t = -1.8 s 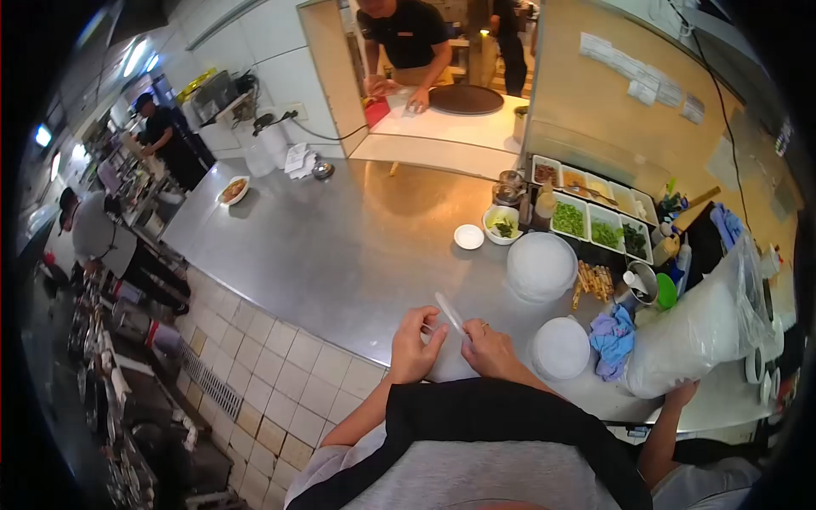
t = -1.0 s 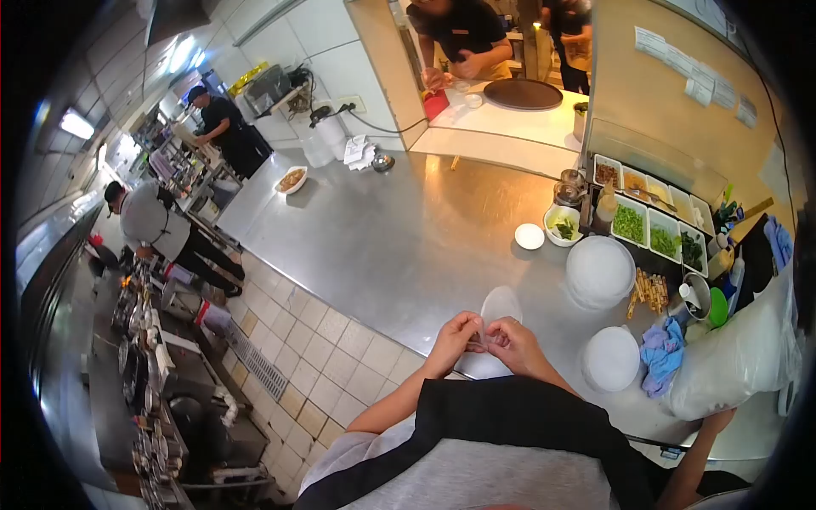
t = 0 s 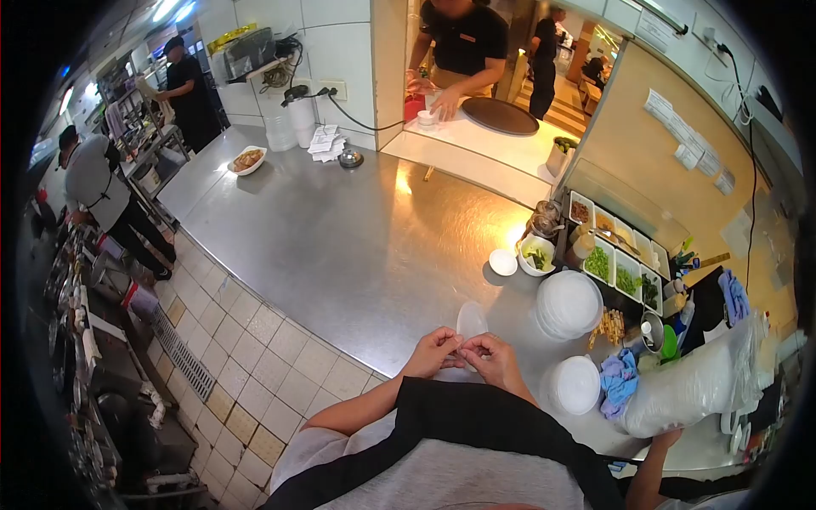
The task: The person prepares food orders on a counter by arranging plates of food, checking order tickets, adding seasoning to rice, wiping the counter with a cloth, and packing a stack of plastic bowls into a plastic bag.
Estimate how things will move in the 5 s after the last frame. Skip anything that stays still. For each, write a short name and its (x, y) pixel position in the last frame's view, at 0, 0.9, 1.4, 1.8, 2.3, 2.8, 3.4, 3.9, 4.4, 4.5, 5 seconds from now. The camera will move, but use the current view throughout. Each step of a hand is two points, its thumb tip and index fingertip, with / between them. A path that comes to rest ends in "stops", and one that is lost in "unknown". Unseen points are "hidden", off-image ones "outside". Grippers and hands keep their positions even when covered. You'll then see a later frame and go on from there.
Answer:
clear plastic lid: (471, 326) (477, 322) (476, 320) (475, 319) (471, 321) (470, 324) (470, 327) (471, 329) (474, 341) stops
clear plastic lid: (473, 326) (479, 323) (479, 321) (477, 320) (474, 321) (473, 324) (473, 328) (473, 329) (477, 341) stops

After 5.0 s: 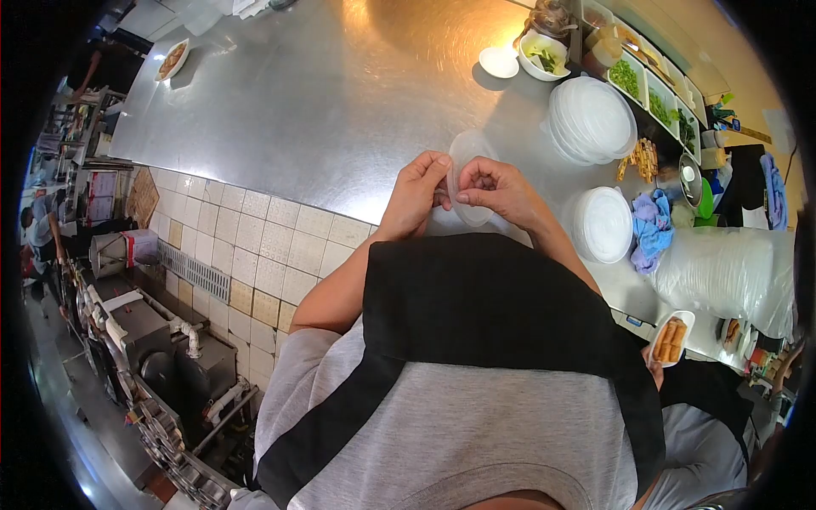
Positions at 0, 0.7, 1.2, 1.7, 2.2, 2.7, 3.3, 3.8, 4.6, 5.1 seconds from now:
clear plastic lid: (471, 168) (468, 141) (470, 138) (445, 145) (488, 138) (586, 107) (597, 112) (603, 114) (590, 108) (590, 108)
clear plastic lid: (474, 168) (472, 141) (475, 138) (493, 145) (510, 146) (590, 108) hidden hidden hidden hidden
stack of small plastic lids: (600, 224) (600, 224) (600, 224) (600, 224) (600, 224) (600, 224) (600, 224) (600, 224) (600, 224) (470, 136)
white plate of spring rolls: (671, 339) (671, 339) (671, 339) (671, 339) (671, 339) (671, 339) (662, 264) (646, 226) (646, 226) (606, 220)
blue cloth: (651, 222) (651, 222) (651, 222) (651, 222) (651, 222) (651, 222) (651, 222) (666, 214) (678, 221) (678, 221)
left hand: (444, 157)/(456, 167) (459, 169)/(466, 170) (458, 163)/(460, 159) (412, 151)/(415, 161) (473, 138)/(477, 139) (534, 175)/(538, 145) (610, 129)/(622, 115) (612, 135)/(622, 99) (559, 118)/(555, 101) (423, 112)/(419, 106)
right hand: (460, 198)/(465, 190) (472, 174)/(474, 162) (470, 170)/(477, 171) (520, 162)/(519, 157) (525, 154)/(536, 123) (626, 116)/(639, 111) (658, 269)/(665, 261) (650, 222)/(655, 212) (644, 175)/(640, 174) (625, 214)/(620, 207)

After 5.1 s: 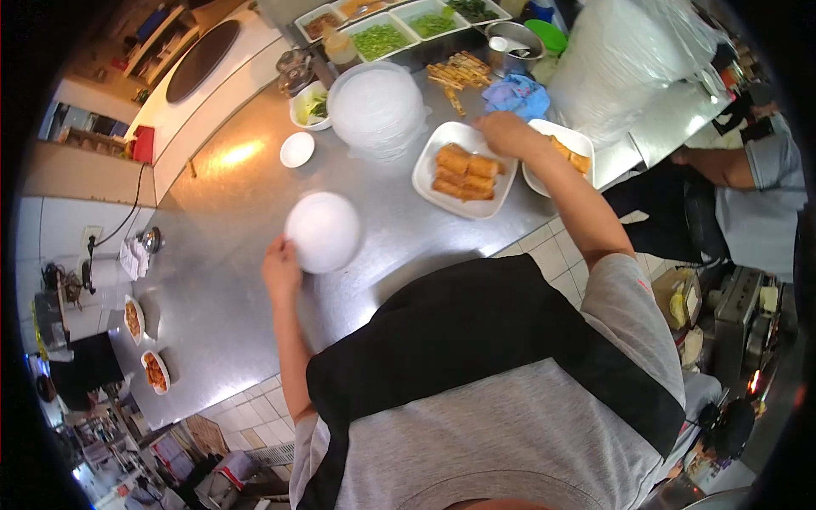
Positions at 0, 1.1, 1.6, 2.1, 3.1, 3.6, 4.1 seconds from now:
stack of small plastic lids: (323, 232) (214, 275) stops
white plate of spring rolls: (465, 172) (346, 245) (313, 260) stops
white plate of spring rolls: (561, 158) (540, 174) (437, 220) (430, 223) (385, 218) (363, 198) (236, 206)
blue cloth: (516, 96) (516, 96) (516, 96) (516, 96) (479, 219) (426, 244) (446, 200)
left hand: (289, 243)/(285, 239) (311, 271)/(307, 255) (270, 293)/(260, 283) (389, 260)/(376, 233) (366, 245)/(367, 220) (343, 233)/(346, 213) (239, 234)/(240, 228)
right hand: (491, 135)/(483, 134) (576, 170)/(570, 150) (469, 177)/(473, 175) (474, 190)/(463, 190) (464, 208)/(460, 185) (434, 187)/(402, 190) (438, 223)/(419, 203)

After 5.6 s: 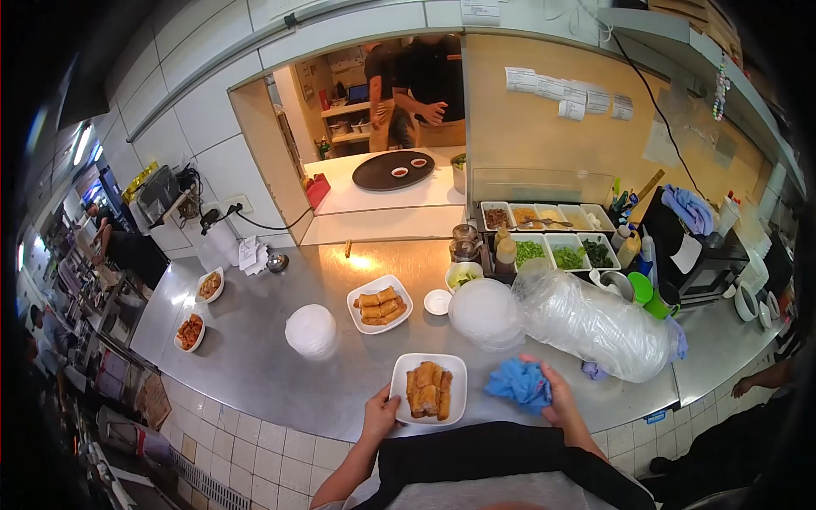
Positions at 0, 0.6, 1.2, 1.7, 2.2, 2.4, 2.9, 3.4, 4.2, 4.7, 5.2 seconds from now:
white plate of spring rolls: (428, 389) (428, 388) (428, 388) (428, 388) (394, 370) (374, 335) (399, 258) (394, 153) stops
white plate of spring rolls: (380, 305) (379, 305) (381, 253) (375, 172) stops
blue cloth: (518, 384) (534, 381) (531, 375) (526, 376) (527, 376) (528, 375) (530, 376) stops
paper order ticket: (481, 13) (481, 13) (481, 13) (481, 13) (481, 13) (481, 13) (481, 13) (481, 13) (406, 177) (402, 366) (406, 378)
left hand: (398, 398)/(398, 383) (375, 333)/(377, 328) (375, 255)/(374, 254) (384, 345)/(387, 343) (371, 387)/(373, 377) (355, 349)/(358, 342) (384, 259)/(386, 259) (400, 294)/(404, 292) (405, 291)/(389, 273) (400, 375)/(398, 357) (408, 387)/(402, 372)
right hand: (545, 361)/(520, 359) (509, 398)/(512, 377) (508, 394)/(509, 374) (508, 393)/(506, 373) (509, 393)/(506, 373) (514, 394)/(506, 374) (518, 396)/(512, 375) (508, 254)/(495, 238) (420, 184)/(424, 182) (572, 189)/(573, 181) (626, 105)/(628, 112)

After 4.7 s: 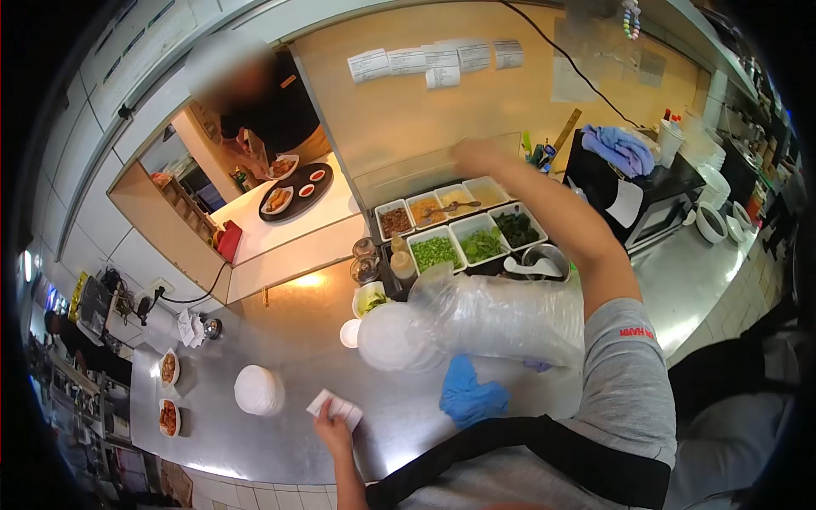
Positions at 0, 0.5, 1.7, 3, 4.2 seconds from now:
paper order ticket: (335, 409) (345, 417) (324, 418) (369, 433) (180, 316)
paper order ticket: (507, 54) (507, 53) (327, 416) (382, 410) (186, 313)
left hand: (335, 419)/(329, 402) (348, 426)/(338, 414) (319, 430)/(316, 424) (381, 408)/(378, 387) (178, 313)/(173, 305)
right hand: (459, 172)/(460, 161) (513, 50)/(520, 56) (510, 66)/(505, 67) (372, 375)/(376, 345) (310, 415)/(302, 396)

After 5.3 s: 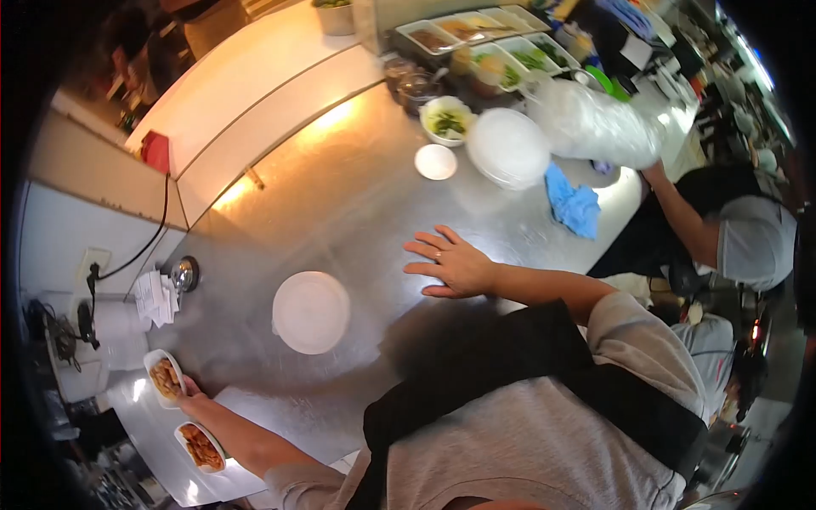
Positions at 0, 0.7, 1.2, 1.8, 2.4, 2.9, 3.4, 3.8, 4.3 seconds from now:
white plate of fried pork and tofu: (165, 379) (333, 342) (569, 233) (477, 290) (409, 280) stops
blue cloth: (573, 203) (556, 234) (577, 293) (633, 196) (596, 225) (606, 191) (519, 227) (522, 221) (531, 217)
wooden clothespin: (255, 177) (255, 177) (255, 177) (255, 177) (255, 177) (255, 177) (255, 177) (248, 176) (225, 293)
left hand: (167, 382)/(169, 374) (350, 398)/(335, 380) (560, 281)/(547, 262) (474, 330)/(454, 317) (411, 324)/(404, 315) (419, 363)/(410, 353) (346, 320)/(319, 311) (273, 189)/(257, 173) (233, 308)/(230, 294)
right hand: (428, 290)/(412, 270) (545, 265)/(538, 251) (579, 242)/(560, 243) (649, 182)/(649, 175) (602, 238)/(597, 226) (599, 207)/(599, 189) (517, 262)/(508, 246) (516, 254)/(509, 240) (523, 248)/(520, 231)

